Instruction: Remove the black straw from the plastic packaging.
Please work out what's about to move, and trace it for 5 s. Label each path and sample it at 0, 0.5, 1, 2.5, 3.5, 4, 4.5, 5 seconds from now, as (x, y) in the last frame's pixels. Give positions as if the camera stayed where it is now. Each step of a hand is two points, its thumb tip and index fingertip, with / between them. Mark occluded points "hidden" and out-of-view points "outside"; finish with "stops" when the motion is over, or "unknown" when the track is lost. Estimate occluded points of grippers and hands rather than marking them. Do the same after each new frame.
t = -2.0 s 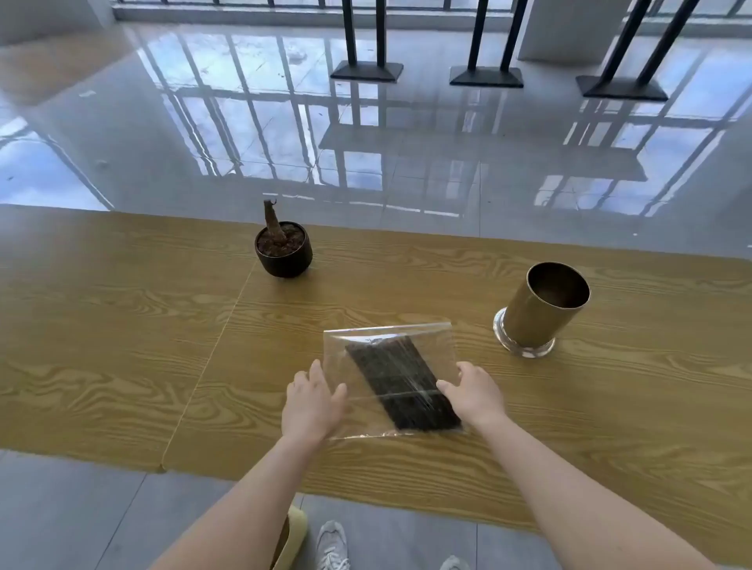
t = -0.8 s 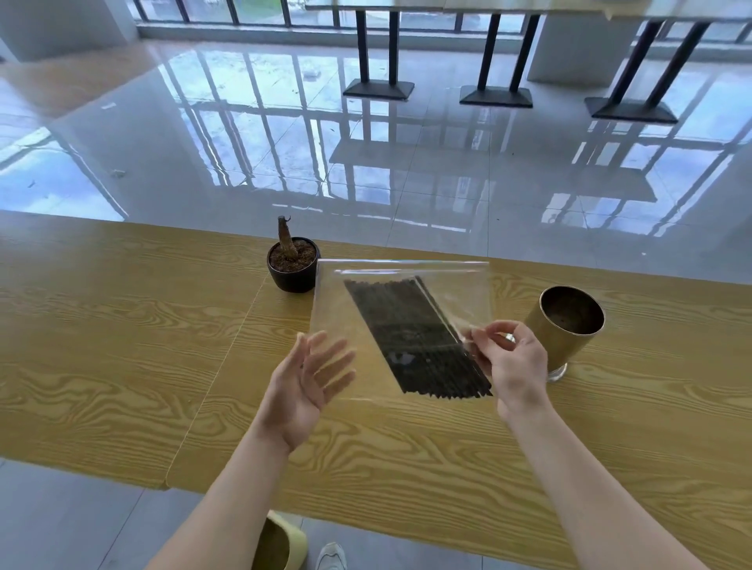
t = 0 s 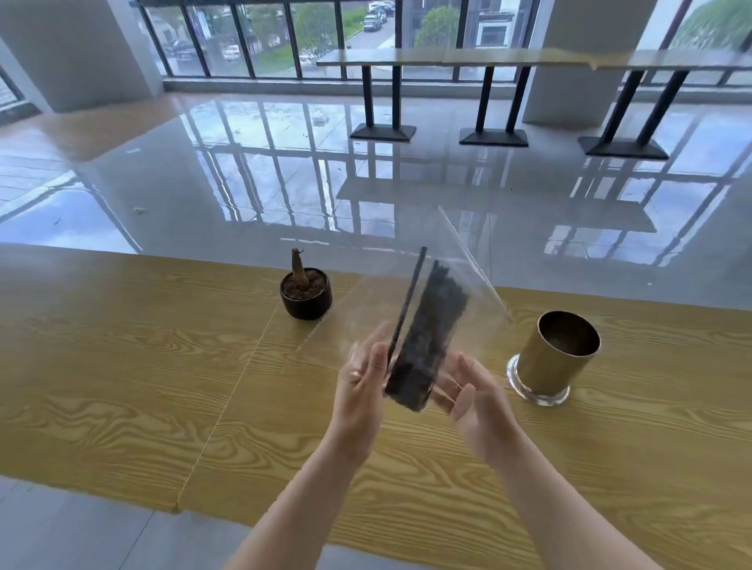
clear plastic bag: (409, 308) (368, 325) (359, 302) (337, 304) (374, 303) (352, 320) (354, 313) (336, 288)
bundle of black straws: (425, 336) (400, 367) (395, 351) (379, 342) (364, 375) (351, 376) (346, 377) (353, 353)
left hand: (384, 342)/(390, 321) (348, 336)/(360, 316) (382, 392)/(371, 343) (379, 371)/(380, 338) (338, 413)/(355, 371) (329, 419)/(345, 387) (325, 415)/(336, 377) (340, 391)/(337, 347)
right hand: (452, 353)/(440, 354) (430, 356)/(422, 351) (418, 347)/(418, 346) (383, 368)/(393, 310) (500, 231)/(495, 228) (472, 263)/(483, 239) (468, 269)/(470, 268) (464, 286)/(477, 261)

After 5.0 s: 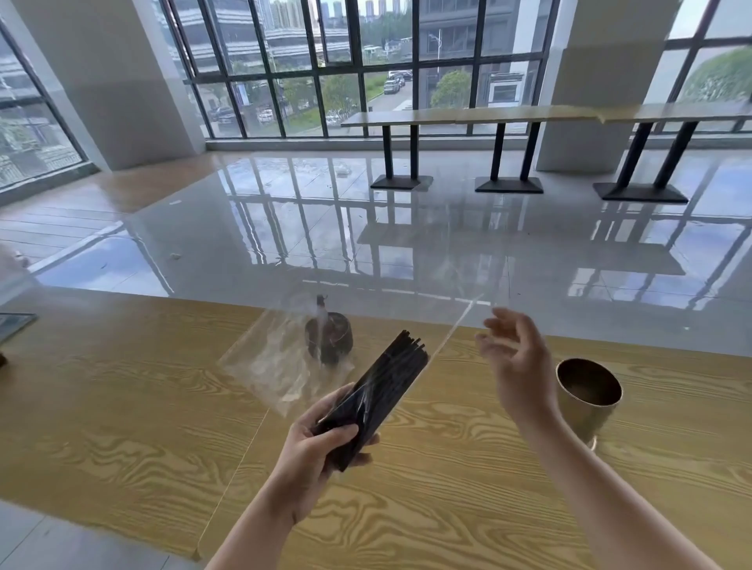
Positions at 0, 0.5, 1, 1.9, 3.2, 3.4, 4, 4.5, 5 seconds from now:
clear plastic bag: (358, 335) (403, 295) (449, 307) (585, 342) outside outside outside outside (724, 362)
bundle of black straws: (374, 397) (385, 348) (434, 380) (573, 405) outside outside outside outside outside
left hand: (361, 435)/(359, 391) (391, 372)/(387, 352) (368, 337)/(401, 340) (560, 368)/(534, 351) (736, 421)/(739, 429) (724, 422)/(739, 438) (723, 430)/(748, 445) (694, 401)/(731, 419) (672, 385)/(698, 397)
right hand: (478, 335)/(489, 312) (344, 402)/(391, 334) (485, 349)/(467, 333) (690, 417)/(671, 405) outside outside outside outside outside

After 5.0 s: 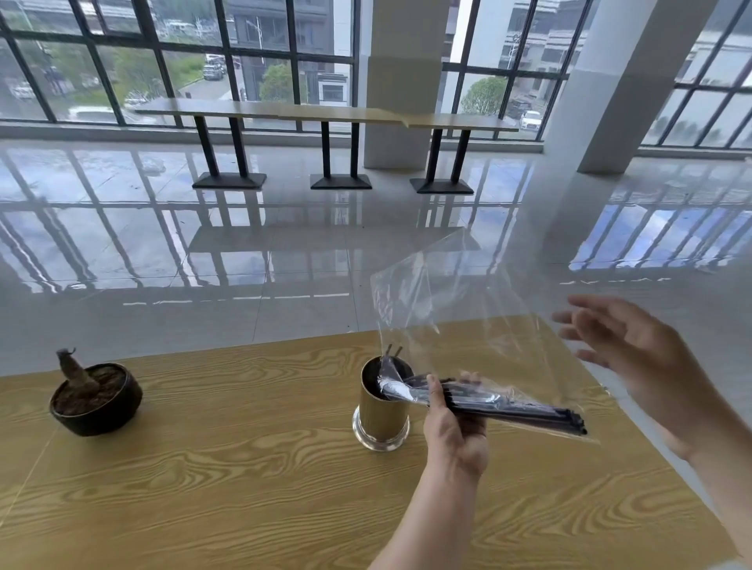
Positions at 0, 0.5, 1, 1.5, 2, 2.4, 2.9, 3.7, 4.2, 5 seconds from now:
clear plastic bag: (470, 341) (471, 323) (443, 292) (424, 285) (457, 264) (464, 262) (485, 271) (501, 254) (495, 249) (529, 194)
bundle of black straws: (493, 407) (477, 390) (426, 372) (394, 376) (396, 376) (397, 378) (397, 378) (404, 378) (406, 378) (405, 372)
left hand: (437, 372)/(460, 373) (432, 366)/(458, 369) (397, 363)/(436, 358) (395, 366)/(437, 376) (402, 372)/(438, 379) (397, 377)/(432, 379) (403, 407)/(414, 409) (406, 379)/(404, 369) (407, 373)/(406, 369) (418, 379)/(401, 333)
right hand: (589, 317)/(565, 296) (554, 378)/(548, 373) (510, 305)/(509, 299) (492, 286)/(491, 284) (542, 262)/(538, 264) (571, 250)/(567, 253) (613, 228)/(607, 230) (619, 211)/(605, 218) (616, 207)/(603, 211) (705, 135)/(684, 141)

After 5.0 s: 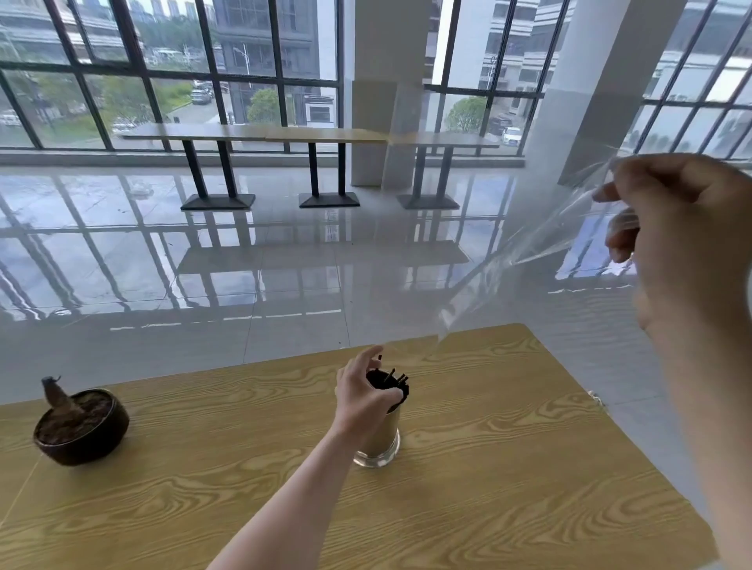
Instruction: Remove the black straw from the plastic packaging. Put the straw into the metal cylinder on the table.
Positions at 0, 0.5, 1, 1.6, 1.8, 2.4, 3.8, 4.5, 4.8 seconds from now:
clear plastic bag: (482, 217) (419, 228) (228, 347) (111, 462) (121, 478) (131, 503) (194, 471) stops
bundle of black straws: (391, 385) (387, 393) (387, 393) (387, 393) (387, 393) (387, 393) (385, 384) (374, 377) (376, 379)
left hand: (402, 392)/(385, 348) (309, 311)/(304, 308) (79, 380)/(74, 385) outside (1, 505)/(2, 509) (162, 508)/(149, 480) (360, 390)/(376, 353) (359, 381)/(345, 349) (369, 375)/(358, 361)
right hand: (632, 163)/(615, 167) (568, 165)/(557, 166) (376, 275)/(372, 276) (271, 405)/(270, 419) (275, 428)/(276, 436) (280, 463)/(278, 455) (380, 387)/(397, 366) (375, 378)/(388, 348) (376, 380)/(388, 355)

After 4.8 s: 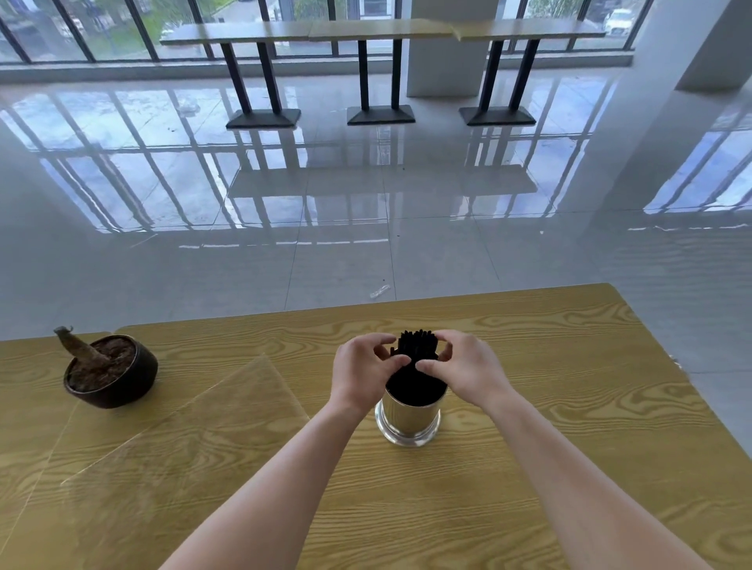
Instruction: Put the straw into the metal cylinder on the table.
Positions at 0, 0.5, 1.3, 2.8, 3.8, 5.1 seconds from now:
small bunch of black straws: hidden hidden hidden (389, 337) (397, 330) (428, 307)
left hand: (408, 356)/(395, 335) (403, 353)/(387, 333) (395, 328)/(398, 329) (391, 299)/(387, 304) (399, 298)/(403, 298) (362, 336)/(362, 336)
right hand: (416, 361)/(433, 328) (413, 351)/(425, 325) (416, 330)/(413, 330) (424, 314)/(426, 316) (415, 308)/(415, 295) (471, 279)/(464, 279)

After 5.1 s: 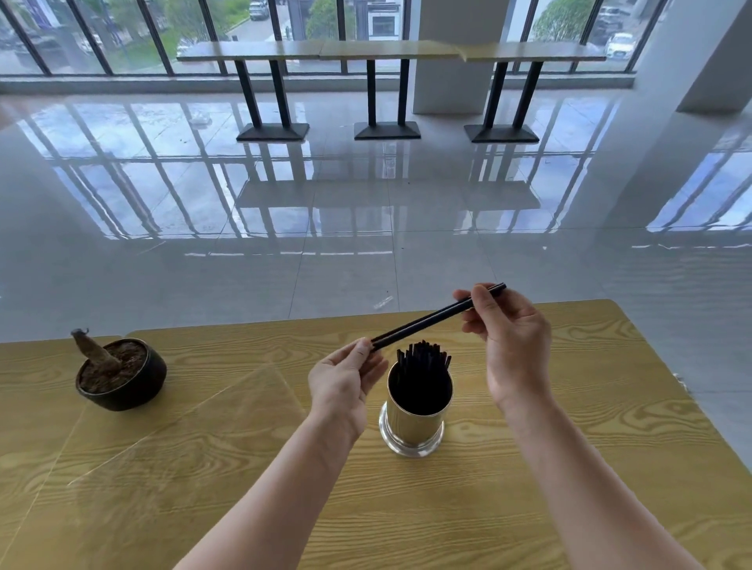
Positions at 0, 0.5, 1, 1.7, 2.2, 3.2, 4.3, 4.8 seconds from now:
small bunch of black straws: (435, 317) (456, 350) hidden hidden hidden hidden hidden hidden
left hand: (370, 345)/(370, 345) (403, 372)/(395, 351) (400, 362)/(389, 340) (401, 356)/(397, 343) (402, 359)/(409, 355) (409, 340)/(409, 337) (406, 333)/(405, 327) (395, 340)/(391, 334)
right hand: (478, 292)/(471, 291) (461, 325)/(461, 327) (435, 361)/(437, 335) (412, 341)/(405, 325) (408, 353)/(402, 351) (412, 331)/(406, 328) (411, 320)/(406, 311) (407, 338)/(405, 339)

